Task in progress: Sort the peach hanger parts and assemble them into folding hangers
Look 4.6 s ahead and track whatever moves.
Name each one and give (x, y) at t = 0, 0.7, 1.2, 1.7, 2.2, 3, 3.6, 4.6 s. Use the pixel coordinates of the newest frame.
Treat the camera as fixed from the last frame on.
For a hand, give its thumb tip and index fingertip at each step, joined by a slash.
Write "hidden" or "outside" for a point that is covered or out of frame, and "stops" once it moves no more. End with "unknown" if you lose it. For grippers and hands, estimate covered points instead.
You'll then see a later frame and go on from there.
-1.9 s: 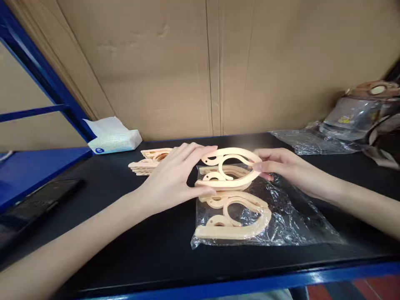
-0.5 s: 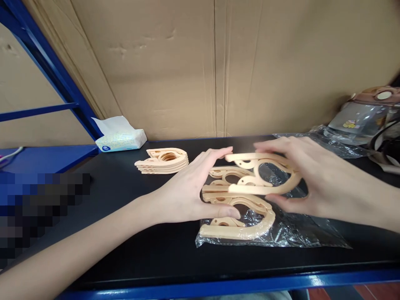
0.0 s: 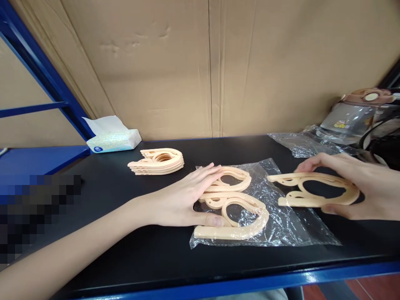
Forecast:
peach folding hanger: (316, 189) (262, 192) (247, 189) (240, 187) (230, 187) (235, 181) hidden (227, 187)
clear plastic bag with peach hangers: (255, 207) (255, 206) (255, 207) (256, 207) (256, 207) (263, 207) (255, 210) (238, 204)
left hand: (221, 224)/(228, 170) (224, 228)/(228, 169) (225, 227)/(226, 167) (230, 214)/(229, 169) (230, 217)/(229, 171) (262, 220)/(268, 188) (269, 232)/(277, 170) (256, 248)/(259, 237)
right hand: (313, 203)/(302, 177) (270, 203)/(283, 183) (265, 202)/(275, 179) (266, 194)/(277, 174) (258, 193)/(257, 158) (267, 168)/(258, 146) (256, 184)/(240, 149) (237, 187)/(219, 165)

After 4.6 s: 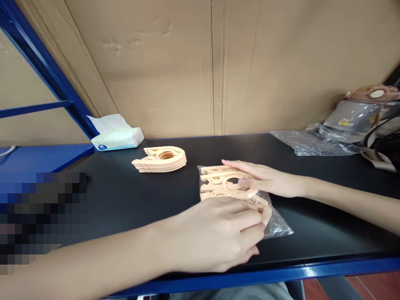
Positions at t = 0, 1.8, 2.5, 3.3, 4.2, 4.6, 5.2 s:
clear plastic bag with peach hangers: (241, 200) (229, 143) stops
clear plastic bag: (314, 142) (307, 201) (251, 196) (246, 203) (252, 206) (250, 207) (242, 202)
left hand: (259, 242)/(261, 232) (244, 203)/(240, 173) (210, 192)/(212, 176) (210, 234)/(209, 170) (213, 227)/(213, 162) (219, 222)/(219, 165) (211, 219)/(211, 168)
right hand: (240, 184)/(222, 162) (286, 183)/(293, 197) (227, 283)/(210, 244) (259, 178)/(278, 185) (247, 235)/(218, 198) (249, 244)/(215, 195) (281, 210)/(247, 176)

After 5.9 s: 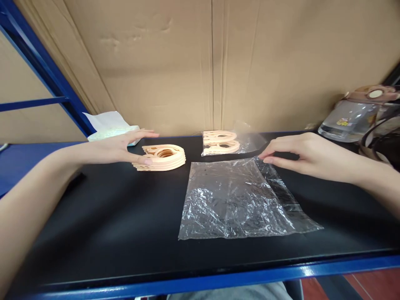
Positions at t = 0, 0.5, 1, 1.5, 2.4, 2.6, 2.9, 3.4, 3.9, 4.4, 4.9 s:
peach folding hanger: (161, 152) (161, 151) (176, 144) (227, 176) (233, 174) (233, 175) (233, 176) (233, 176) (237, 173) (280, 149) (288, 167)
left hand: (155, 156)/(159, 136) (153, 161)/(157, 143) (174, 161)/(171, 131) (222, 203)/(221, 158) (214, 197)/(216, 155) (211, 194)/(217, 156) (210, 194)/(219, 156) (212, 194)/(218, 156) (220, 194)/(218, 155) (214, 194)/(215, 149) unknown
right hand: (267, 162)/(261, 161) (267, 161)/(259, 160) (260, 158)/(252, 154) (245, 179)/(249, 178) (249, 172)/(250, 182) (248, 174)/(249, 183) (248, 175)/(252, 185) (248, 175)/(247, 184) (246, 198)/(235, 154) (282, 166)/(268, 129) (293, 177)/(272, 147)

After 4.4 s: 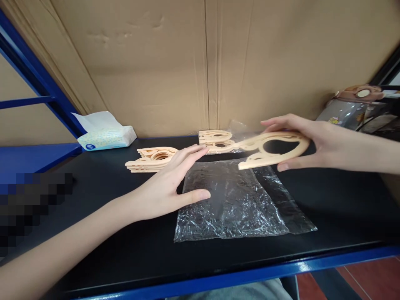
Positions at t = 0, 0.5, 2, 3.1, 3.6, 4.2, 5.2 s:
peach folding hanger: (274, 149) (282, 166) (218, 177) (214, 176) (210, 177) stops
peach folding hanger: (155, 155) (155, 155) (155, 155) (155, 155) (155, 155) (156, 153) (224, 179)
right hand: (276, 166)/(262, 129) (287, 176)/(267, 147) (240, 181)/(233, 155) (244, 179)/(233, 158) (259, 190)/(237, 154) (257, 169)/(239, 155) (246, 179)/(245, 186)

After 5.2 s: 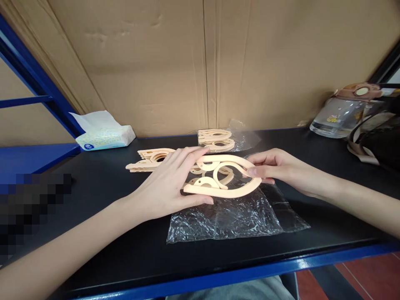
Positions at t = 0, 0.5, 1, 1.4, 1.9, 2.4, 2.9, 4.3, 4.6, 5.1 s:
peach folding hanger: (223, 177) (225, 181) (223, 175) (230, 178) (286, 156) (261, 200) (240, 205) (214, 209) stops
left hand: (214, 202)/(213, 150) (211, 210)/(214, 148) (211, 196)/(209, 157) (221, 204)/(215, 159) (189, 184)/(199, 193) (193, 198)/(208, 188) (203, 233)/(213, 174) (173, 174)/(178, 141) (155, 170)/(159, 147) (162, 165)/(157, 146)
right hand: (245, 177)/(244, 184) (246, 183)/(244, 186) (243, 185)/(234, 169) (241, 204)/(224, 155) (290, 167)/(270, 134) (274, 218)/(243, 171) (269, 214)/(239, 167) (252, 176)/(237, 152) (254, 164)/(242, 143) (254, 162)/(246, 134)

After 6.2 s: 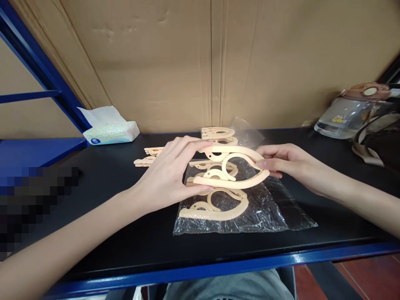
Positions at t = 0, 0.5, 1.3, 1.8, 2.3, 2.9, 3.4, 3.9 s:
clear plastic bag: (236, 196) (236, 196) (236, 196) (236, 198) (237, 201) (244, 208) (246, 209) (247, 209)
peach folding hanger: (216, 203) (216, 203) (216, 203) (217, 207) (216, 208) (223, 218) (228, 219) (235, 221)
peach folding hanger: (233, 167) (234, 170) (273, 145) (273, 162) (274, 176) (250, 182) (224, 180) (222, 180)
left hand: (214, 187)/(213, 147) (214, 191)/(219, 146) (221, 181)/(220, 146) (219, 186)/(217, 160) (223, 194)/(219, 162) (199, 173)/(216, 165) (192, 171)/(207, 171) (192, 172)/(199, 175)
right hand: (255, 163)/(256, 173) (253, 171)/(258, 177) (273, 162)/(269, 121) unknown

